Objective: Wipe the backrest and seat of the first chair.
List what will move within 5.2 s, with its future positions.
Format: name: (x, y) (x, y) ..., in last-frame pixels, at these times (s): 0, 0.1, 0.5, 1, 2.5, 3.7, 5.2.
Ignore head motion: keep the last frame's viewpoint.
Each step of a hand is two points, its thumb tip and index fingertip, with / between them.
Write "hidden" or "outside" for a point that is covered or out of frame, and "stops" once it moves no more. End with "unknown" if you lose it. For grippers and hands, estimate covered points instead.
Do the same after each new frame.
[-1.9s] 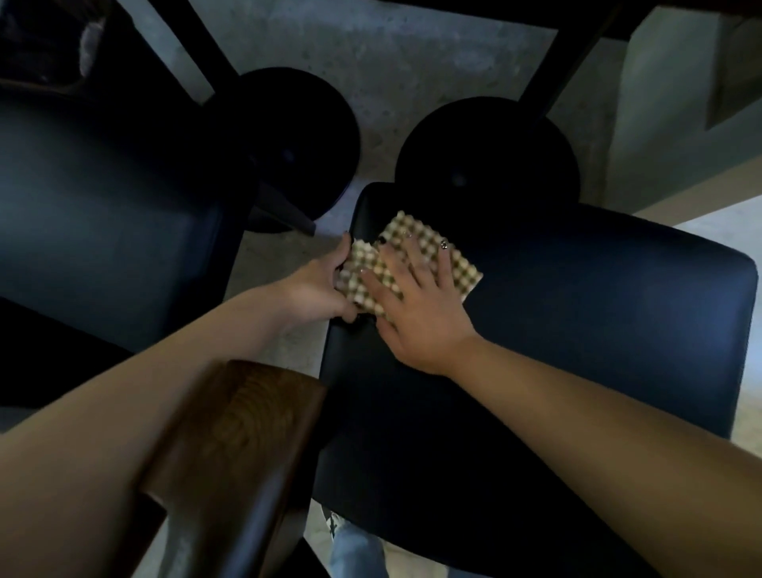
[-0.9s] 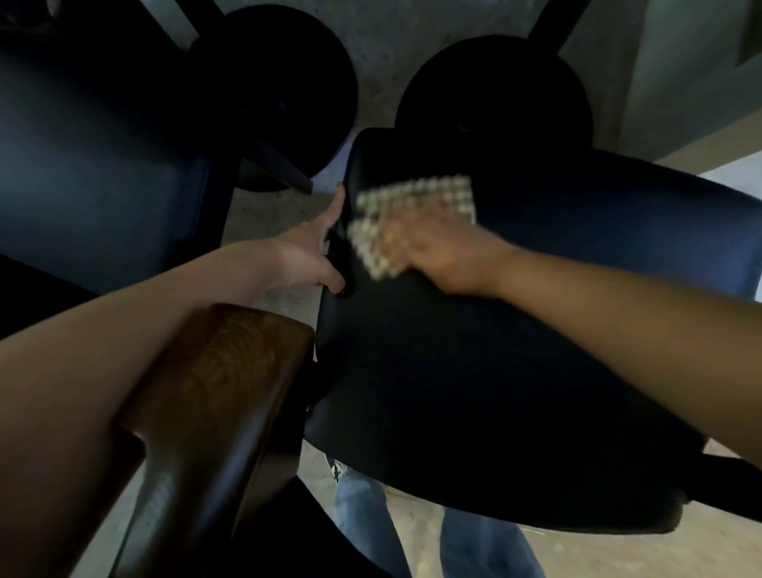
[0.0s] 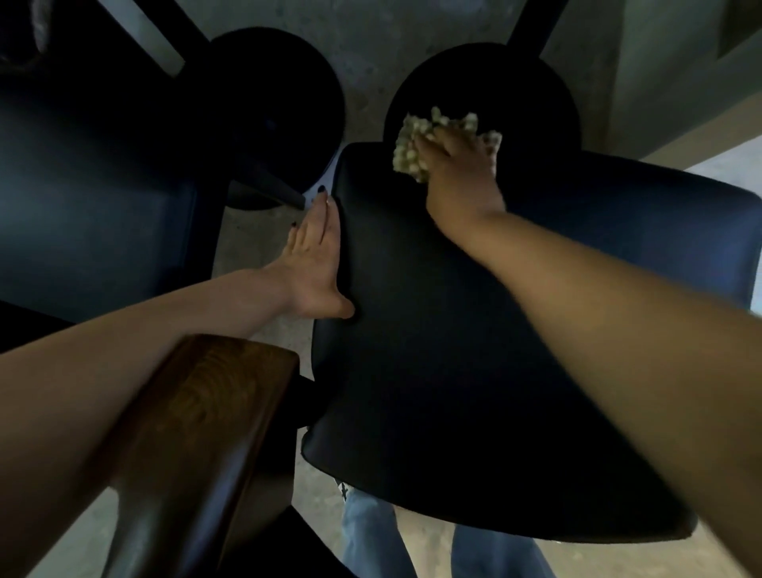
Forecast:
checkered cloth: (443, 141) (426, 154) (552, 171) (672, 198) (603, 214) (726, 313) (492, 227)
left hand: (355, 316)/(332, 195) (355, 318)/(335, 195) (348, 290)/(449, 213) (368, 296)/(480, 235) (339, 305)/(378, 207) (332, 274)/(378, 204) (331, 283)/(375, 206)
right hand: (443, 170)/(425, 121) (404, 184)/(390, 139) (538, 209)/(521, 162) (626, 229)/(649, 168) (555, 243)/(585, 191) (666, 362)/(700, 309) (470, 283)/(463, 244)

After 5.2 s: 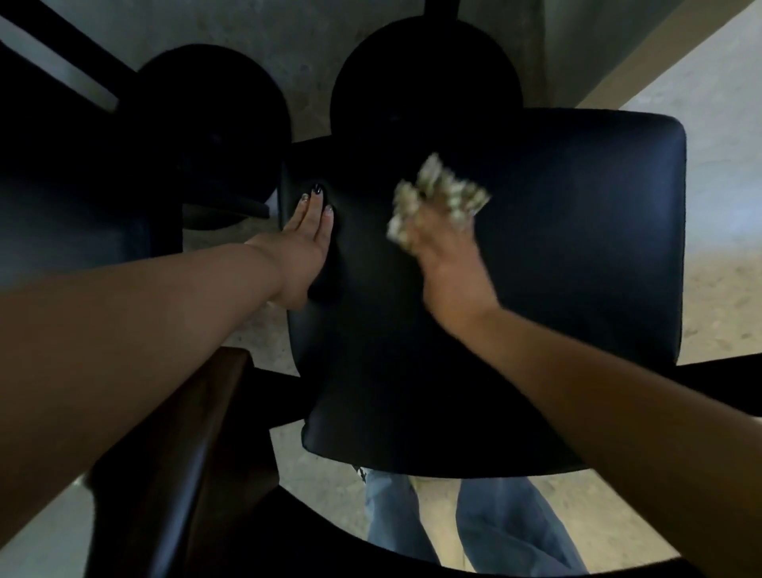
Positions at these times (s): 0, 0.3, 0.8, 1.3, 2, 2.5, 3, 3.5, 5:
checkered cloth: (435, 200) (362, 411) (397, 425) (451, 279) (454, 424) (464, 246) (465, 302) (557, 204) (542, 357)
left hand: (294, 284)/(320, 202) (292, 285)/(319, 202) (294, 283)/(320, 203) (295, 281)/(319, 203) (406, 347)/(418, 217) (397, 344)/(376, 224) (396, 338)/(370, 239) (463, 364)/(395, 300) outside
right hand: (426, 257)/(412, 222) (399, 441)/(374, 432) (419, 457)/(388, 454) (463, 314)/(437, 291) (480, 433)/(449, 413) (513, 277)/(468, 258) (517, 316)/(473, 314) (615, 215)/(538, 213) (586, 339)/(533, 376)

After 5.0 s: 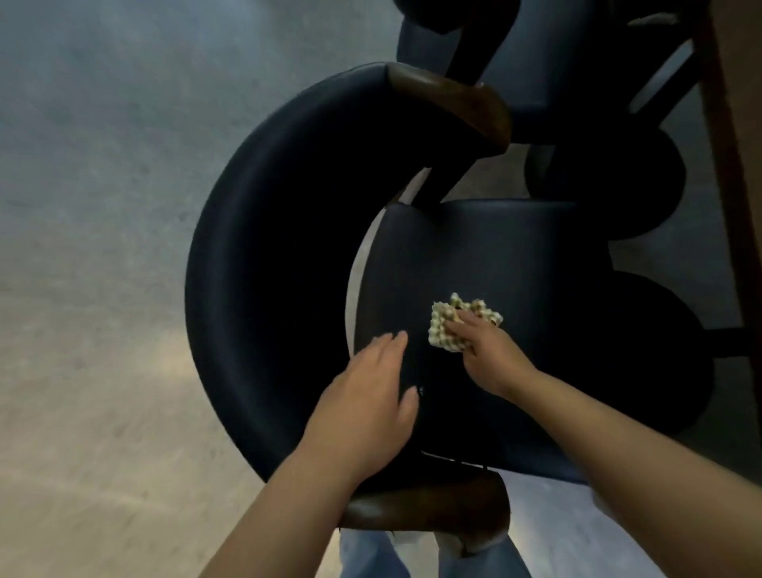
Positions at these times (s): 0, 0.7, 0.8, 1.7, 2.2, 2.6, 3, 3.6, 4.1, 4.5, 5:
checkered cloth: (460, 322) (379, 309) (368, 360) (403, 293) (400, 394) (421, 366) (502, 327) (600, 306) (579, 253) (451, 212) (464, 286)
left hand: (421, 382)/(407, 315) (359, 356)/(357, 320) (360, 359)/(348, 326) (360, 358)/(340, 324) (360, 360)/(340, 326) (369, 375)/(377, 339) (415, 345)/(425, 275) (428, 354)/(431, 277) stops
right hand: (469, 347)/(446, 318) (393, 339)/(375, 328) (392, 386)/(374, 379) (419, 314)/(405, 307) (417, 404)/(399, 401) (436, 400)/(419, 388) (507, 365)/(491, 346) (571, 336)/(580, 303) (570, 289)/(562, 261) (437, 239)/(433, 213) (460, 322)/(449, 297)

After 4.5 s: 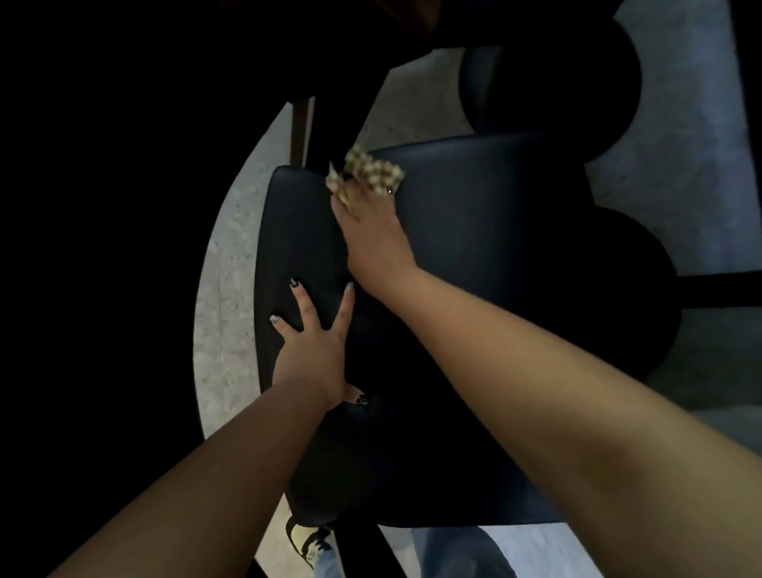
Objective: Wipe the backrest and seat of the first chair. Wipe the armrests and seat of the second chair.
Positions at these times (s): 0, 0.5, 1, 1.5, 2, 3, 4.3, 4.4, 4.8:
checkered cloth: (366, 175) (404, 289) (422, 369) (515, 400) (494, 265) (518, 175) outside hidden hidden
left hand: (369, 392)/(351, 282) (372, 397)/(353, 281) (367, 398)/(358, 285) (374, 432)/(367, 304) (373, 424)/(360, 304) (373, 420)/(359, 302) (553, 444)/(514, 316) outside/(623, 406) unknown
right hand: (351, 222)/(339, 180) (406, 344)/(385, 309) (427, 421)/(410, 383) (492, 461)/(486, 407) (479, 320)/(473, 277) (494, 229)/(493, 175) outside/(679, 413) unknown

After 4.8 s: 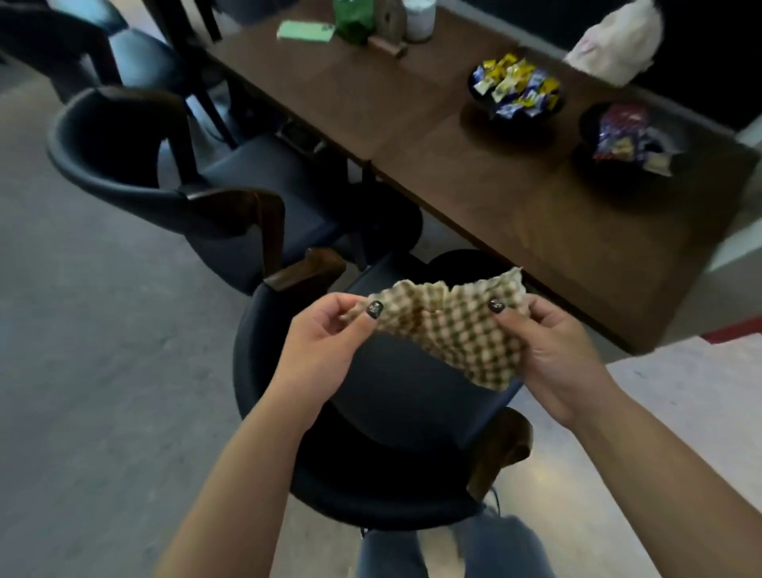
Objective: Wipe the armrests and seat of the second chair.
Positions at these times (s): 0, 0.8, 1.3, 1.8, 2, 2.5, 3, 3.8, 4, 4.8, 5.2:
checkered cloth: (450, 324) hidden hidden hidden hidden outside outside outside outside outside outside

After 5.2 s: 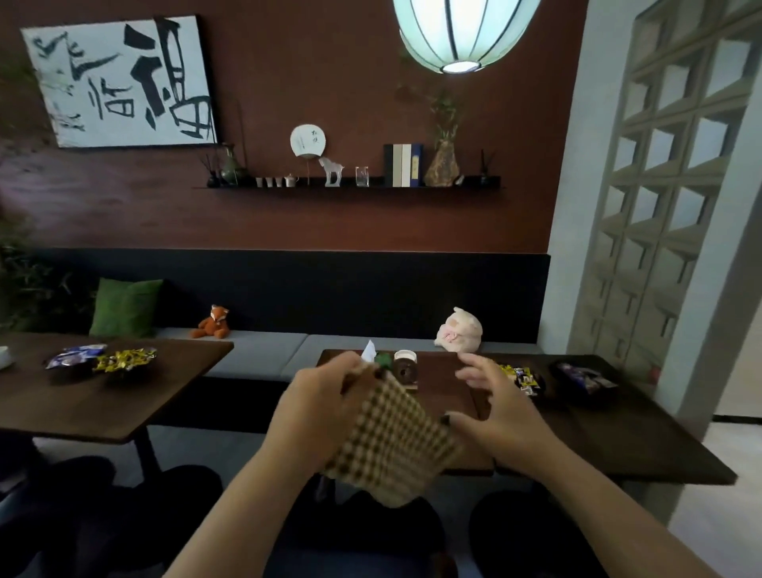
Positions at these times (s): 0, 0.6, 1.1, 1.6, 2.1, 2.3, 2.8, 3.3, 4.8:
checkered cloth: (391, 439) (426, 462) (404, 480) (424, 495) (420, 398) (414, 380) (408, 394) (508, 532) outside
left hand: (370, 366)/(373, 380) (359, 382)/(356, 390) (378, 411)/(378, 411) (388, 462)/(404, 455) (365, 369)/(389, 354) (372, 358)/(380, 350) (377, 364)/(389, 369) (386, 512)/(395, 534) (430, 574)/outside
right hand: (437, 415)/(453, 360) (407, 384)/(402, 395) (415, 411)/(404, 422) (426, 454)/(420, 451) (452, 350)/(423, 358) (437, 334)/(415, 346) (414, 371)/(428, 340) (508, 487)/(516, 499) outside

